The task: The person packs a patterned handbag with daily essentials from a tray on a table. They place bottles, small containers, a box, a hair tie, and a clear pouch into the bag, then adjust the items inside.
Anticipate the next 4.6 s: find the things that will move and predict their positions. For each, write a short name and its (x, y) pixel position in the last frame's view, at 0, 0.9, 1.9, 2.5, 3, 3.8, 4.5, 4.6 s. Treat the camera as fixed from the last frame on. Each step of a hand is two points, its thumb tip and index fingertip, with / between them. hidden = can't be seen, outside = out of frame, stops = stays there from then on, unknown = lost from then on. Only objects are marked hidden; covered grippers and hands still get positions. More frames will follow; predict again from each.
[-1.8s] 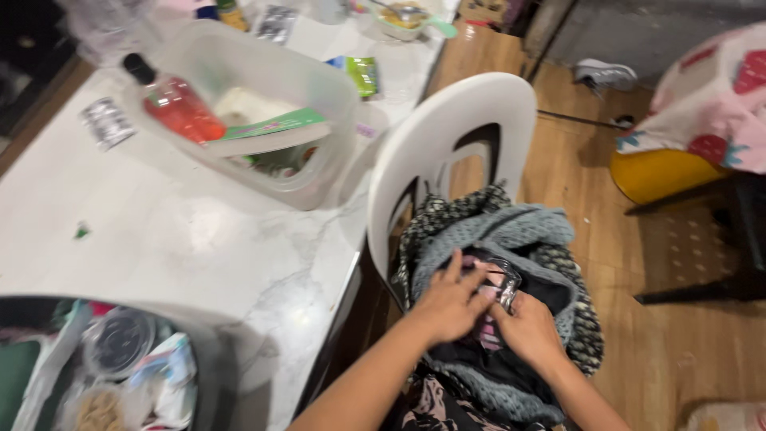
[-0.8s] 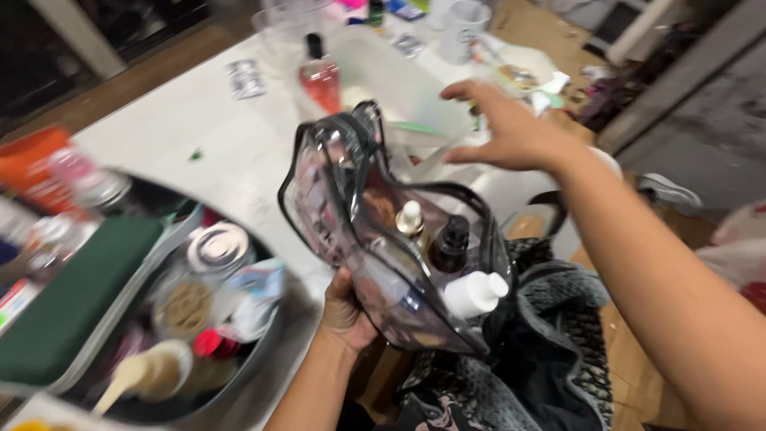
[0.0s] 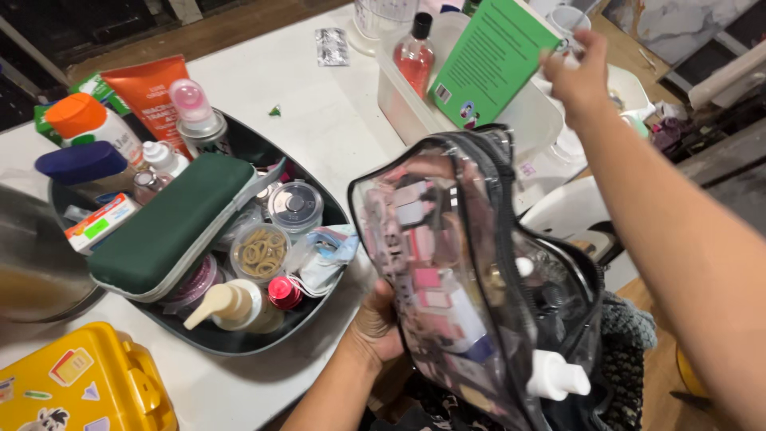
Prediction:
clear Skincare Stuff pouch: (476, 287) (470, 253) (438, 230) (459, 255) (459, 246) (457, 263) (446, 255) (443, 255)
green book: (493, 62) (506, 76) stops
lilac bottle with white cap: (533, 369) (549, 336) (531, 97) (442, 126) (447, 115) stops
dark bottle with black cap: (551, 305) hidden hidden hidden hidden (461, 124) (428, 131) (428, 131)
left hand: (376, 284)/(436, 262) (368, 225)/(448, 229) (359, 226)/(429, 227) (377, 240)/(439, 245) (381, 237)/(441, 241) (376, 246)/(440, 252) (365, 239)/(430, 244) (366, 240)/(431, 244)
right hand: (544, 57)/(577, 36) (592, 255)/(580, 230) (595, 57)/(579, 31) (447, 120)/(447, 100) (552, 177)/(544, 185) (476, 109)/(473, 91) (498, 157)/(504, 165) (498, 192)/(502, 193)

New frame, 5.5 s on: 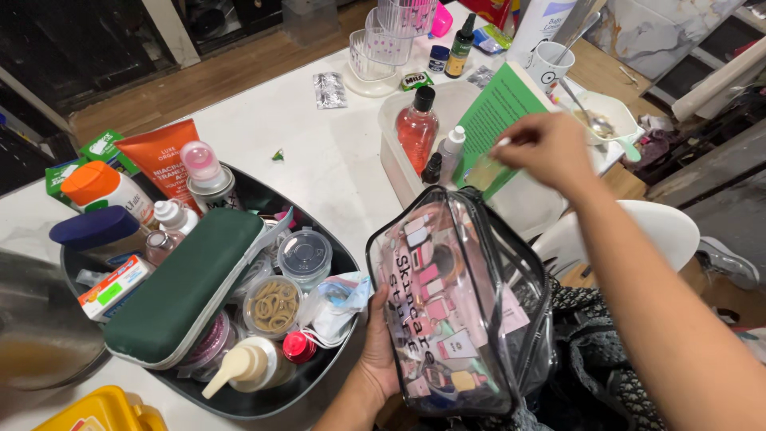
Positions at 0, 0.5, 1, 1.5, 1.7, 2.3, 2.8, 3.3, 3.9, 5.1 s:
clear Skincare Stuff pouch: (457, 302) (461, 299) (450, 289) (459, 306) (461, 306) (469, 279) (465, 286) (468, 280) (485, 272) (472, 303)
small dropper bottle with white and gold top: (487, 169) (472, 174) stops
round pink compact: hidden hidden hidden hidden hidden hidden (394, 246) (403, 234) (423, 231) hidden
pink Moonkiss packet: (505, 311) (509, 308) (497, 310) (486, 312) (484, 302) hidden hidden hidden hidden (503, 298)
left hand: (381, 283)/(442, 285) (383, 275)/(443, 277) (384, 274)/(434, 279) (386, 279)/(442, 283) (384, 279)/(442, 283) (390, 271)/(453, 279) (420, 294)/(441, 304) (372, 253)/(430, 253) (392, 248)/(450, 250) (388, 274)/(441, 284)
right hand: (497, 152)/(504, 142) (485, 156)/(496, 136) (475, 287)/(464, 232) (492, 201)/(485, 194) (481, 203)/(482, 196) (487, 264)/(468, 205) (442, 263)/(443, 215) (443, 274)/(442, 225) (464, 261)/(475, 210) (506, 203)/(498, 189)

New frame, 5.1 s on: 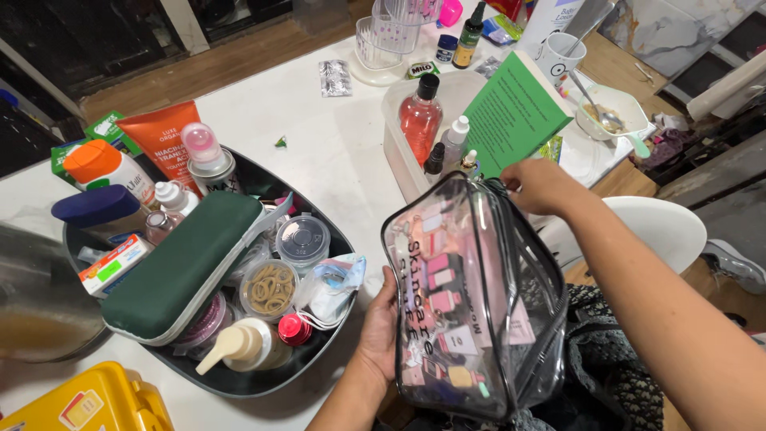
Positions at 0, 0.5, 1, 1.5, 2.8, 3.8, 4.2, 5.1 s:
clear Skincare Stuff pouch: (472, 297) (457, 270) (449, 283) (440, 267) (454, 261) (476, 266) (480, 273) (484, 275)
small jar with blue lid: hidden hidden hidden hidden (453, 329) (628, 125) hidden hidden
pink Moonkiss packet: (503, 293) (496, 271) hidden hidden hidden (508, 255) (511, 262) (514, 269)
left hand: (388, 264)/(441, 276) (384, 253)/(427, 265) (391, 263)/(422, 267) (372, 261)/(411, 257) (380, 250)/(426, 251) (390, 246)/(442, 247) (397, 248)/(452, 252) (398, 254)/(453, 258)
right hand: (512, 198)/(504, 184) (550, 242)/(533, 239) (444, 286)/(438, 239) (514, 245)/(512, 229) (516, 299)/(496, 269) (633, 138)/(598, 117) (509, 191)/(511, 178) (512, 192)/(511, 191)

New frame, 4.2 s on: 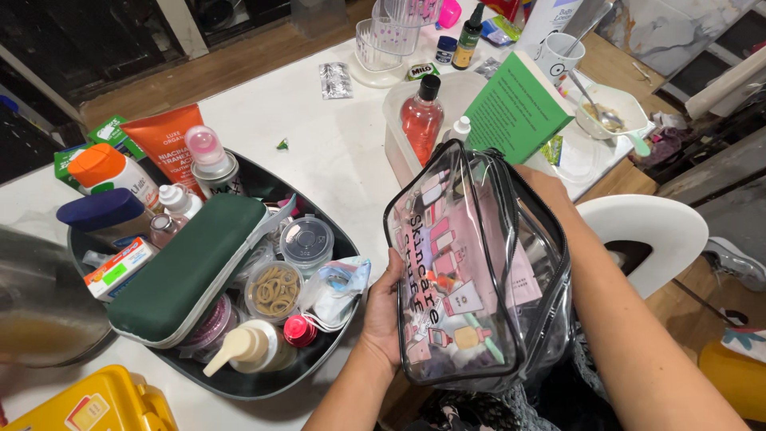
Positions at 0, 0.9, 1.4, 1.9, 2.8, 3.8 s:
clear Skincare Stuff pouch: (475, 268) (479, 271) (481, 258) (466, 253) (466, 248) (472, 275)
left hand: (393, 245)/(447, 248) (394, 251)/(448, 254) (384, 237)/(440, 242) (356, 239)/(422, 233) (370, 238)/(422, 232) (383, 252)/(444, 255)
right hand: (503, 188)/(505, 175) (506, 189)/(506, 188) (511, 266)/(494, 223) (477, 295)/(448, 233) (483, 293)/(463, 221) (613, 71)/(600, 76)

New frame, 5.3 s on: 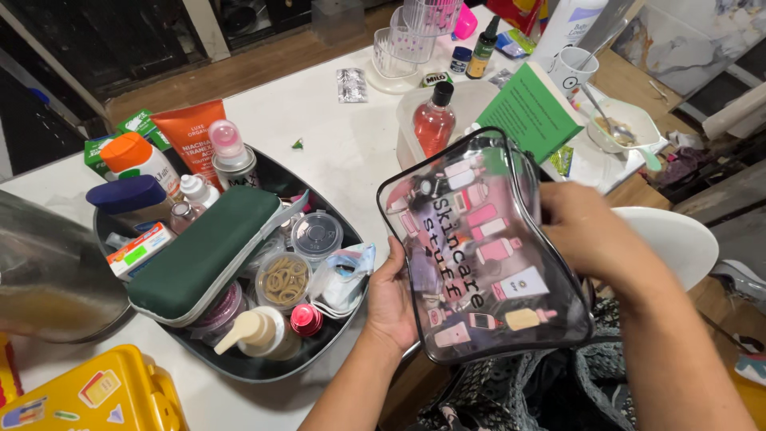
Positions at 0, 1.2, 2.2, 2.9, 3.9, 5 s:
clear Skincare Stuff pouch: (482, 249) (479, 271) (476, 261) (494, 259) (481, 276) (465, 306)
pink Moonkiss packet: hidden (526, 162) hidden hidden hidden (479, 188)
purple ruched headband: hidden (592, 212) (530, 125) (509, 140) stops
lavender tube with white cap: (429, 273) (441, 282) (436, 273) (449, 272) (512, 287) (533, 180)
black hair claw clip: hidden (421, 228) (421, 223) (437, 215) (427, 260) (411, 286)
left hand: (389, 232)/(432, 233) (392, 257)/(442, 260) (391, 253)/(439, 255) (401, 250)/(437, 247) (391, 261)/(440, 254) (383, 284)/(430, 289)
right hand: (505, 227)/(523, 220) (570, 157)/(556, 176) (573, 137)/(583, 117) (539, 251)/(531, 219) (565, 261)/(554, 231) (495, 206)/(502, 187)

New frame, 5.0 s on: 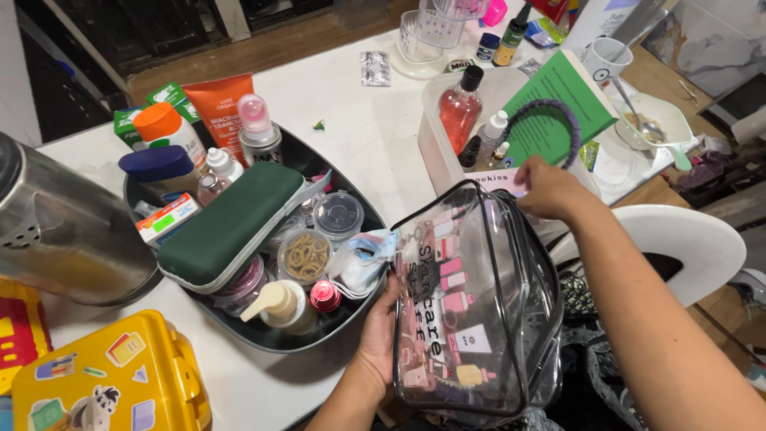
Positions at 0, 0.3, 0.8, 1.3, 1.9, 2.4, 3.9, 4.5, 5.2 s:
clear Skincare Stuff pouch: (475, 302) (474, 300) (481, 282) (511, 255) (482, 260) (484, 259) (491, 279) (489, 254) (503, 249)
pink Moonkiss packet: (497, 183) (535, 135) (564, 204) hidden hidden hidden hidden hidden hidden
lavender tube with white cap: (555, 177) (562, 152) (552, 177) hidden hidden hidden hidden hidden hidden
pink facial roller: hidden hidden hidden hidden (421, 278) (429, 228) (527, 147) hidden hidden
black hair claw clip: (421, 278) (420, 274) (428, 261) (455, 240) (436, 239) (450, 251) (442, 271) (442, 244) hidden
left hand: (393, 274)/(441, 282) (392, 274)/(439, 279) (397, 259)/(450, 263) (408, 234)/(465, 239) (385, 226)/(451, 233) (410, 235)/(446, 240) (403, 261)/(451, 265) (404, 225)/(451, 226) (407, 217)/(458, 234)
right hand: (512, 202)/(521, 183) (567, 157)/(575, 141) (553, 161)/(555, 146) (568, 155)/(567, 142) (479, 276)/(467, 240) (476, 277)/(462, 247) (525, 176)/(531, 170) (552, 247)/(546, 221) (483, 284)/(464, 236)

